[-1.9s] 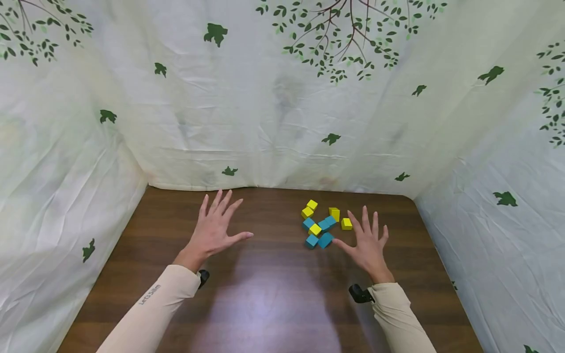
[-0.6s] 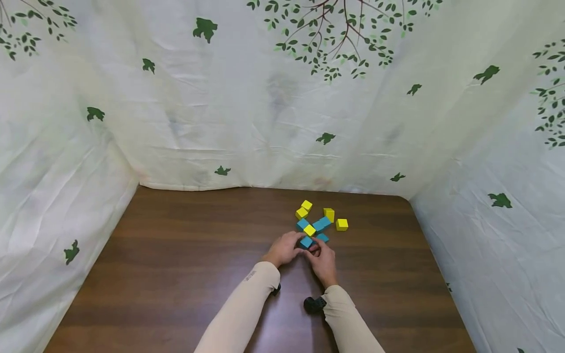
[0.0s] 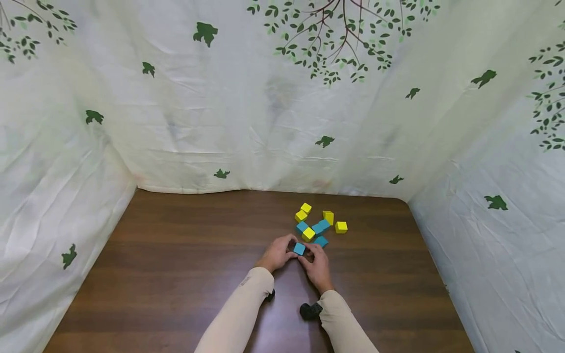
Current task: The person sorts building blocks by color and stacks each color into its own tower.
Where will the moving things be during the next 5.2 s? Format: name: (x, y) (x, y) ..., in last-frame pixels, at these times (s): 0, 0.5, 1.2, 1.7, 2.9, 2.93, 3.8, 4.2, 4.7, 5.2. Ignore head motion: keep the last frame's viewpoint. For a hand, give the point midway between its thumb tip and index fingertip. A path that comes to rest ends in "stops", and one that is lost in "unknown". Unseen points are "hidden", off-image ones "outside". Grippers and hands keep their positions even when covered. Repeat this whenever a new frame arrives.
blue cube: (299, 249) (263, 243) (234, 241) stops
blue cube: (302, 227) (302, 227) (302, 227) (302, 227) (302, 227) (302, 227) (302, 227) (301, 226) (282, 226) (260, 236)
left hand: (289, 248) (255, 243) (225, 242) stops
right hand: (292, 249) (257, 244) (229, 241) (230, 242) (293, 226) (293, 226) (293, 227) (293, 226) (273, 226) (253, 236)

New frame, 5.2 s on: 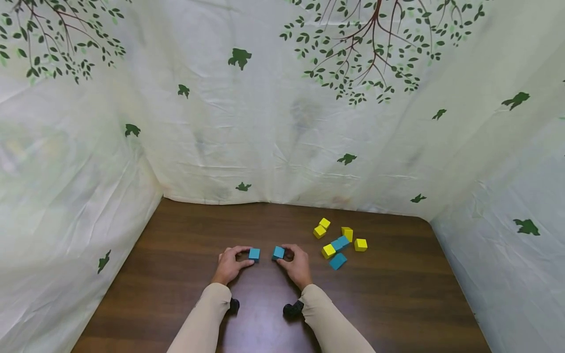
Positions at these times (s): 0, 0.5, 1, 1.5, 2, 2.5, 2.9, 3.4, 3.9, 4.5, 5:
blue cube: (279, 253) (267, 257) stops
right hand: (272, 253) (260, 257) (258, 255) (258, 255) (271, 259) (324, 244) (336, 243) (336, 243) (336, 245) (336, 245) (334, 240)

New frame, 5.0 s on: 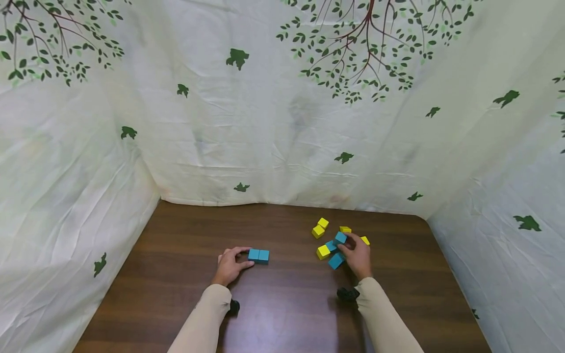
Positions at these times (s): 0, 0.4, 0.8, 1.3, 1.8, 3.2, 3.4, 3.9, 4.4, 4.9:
blue cube: (341, 237) (313, 238) (281, 245) (259, 249) (254, 251) stops
right hand: (333, 239) (306, 240) (274, 247) (253, 250) (248, 250) (281, 244) (307, 240) (325, 245) stops

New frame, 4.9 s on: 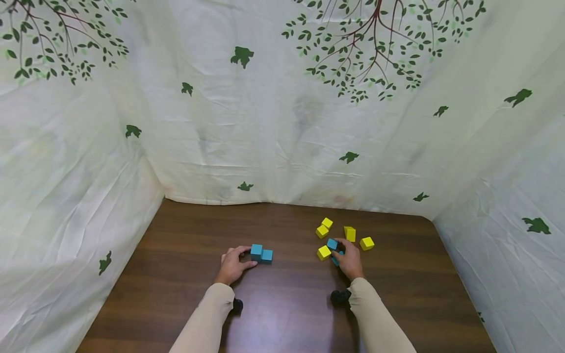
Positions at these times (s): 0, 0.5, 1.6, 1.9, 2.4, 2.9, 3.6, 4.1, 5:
blue cube: (332, 244) (331, 239) (279, 250) (272, 251) (267, 251) stops
right hand: (324, 245) (324, 240) (273, 251) (266, 252) (262, 251) (261, 250) (262, 251) (297, 254) (338, 259)

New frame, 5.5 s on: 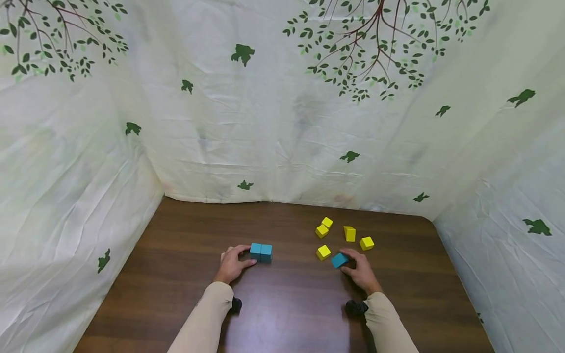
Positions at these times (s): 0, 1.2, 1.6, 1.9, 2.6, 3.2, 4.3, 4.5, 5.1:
blue triangular block: (339, 260) (317, 267) (295, 257) (278, 250) (261, 245) stops
left hand: (246, 254) (246, 253) (246, 254) (246, 254) (247, 253) (247, 253) (237, 267) (246, 272) (305, 261)
right hand: (332, 259) (311, 267) (289, 257) (272, 250) (256, 245) (253, 247) (294, 249) (306, 248) (324, 250)

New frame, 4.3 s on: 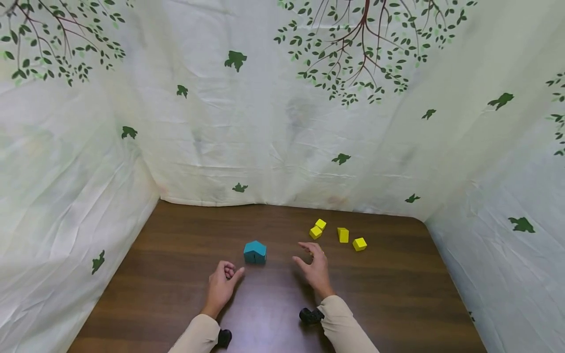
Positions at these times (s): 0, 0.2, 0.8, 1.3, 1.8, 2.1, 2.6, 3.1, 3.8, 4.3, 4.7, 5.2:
yellow cube: (317, 253) (317, 253) (317, 253) (317, 252) (312, 257) (304, 259) (293, 261) stops
left hand: (232, 268) (240, 273) (299, 262) (303, 254) (302, 257) (294, 259) (285, 262) stops
right hand: (288, 250) (299, 249) (318, 251) (310, 252) (306, 257) (297, 260) (287, 263) (287, 263) (289, 263) (308, 245) (310, 235) (308, 235)

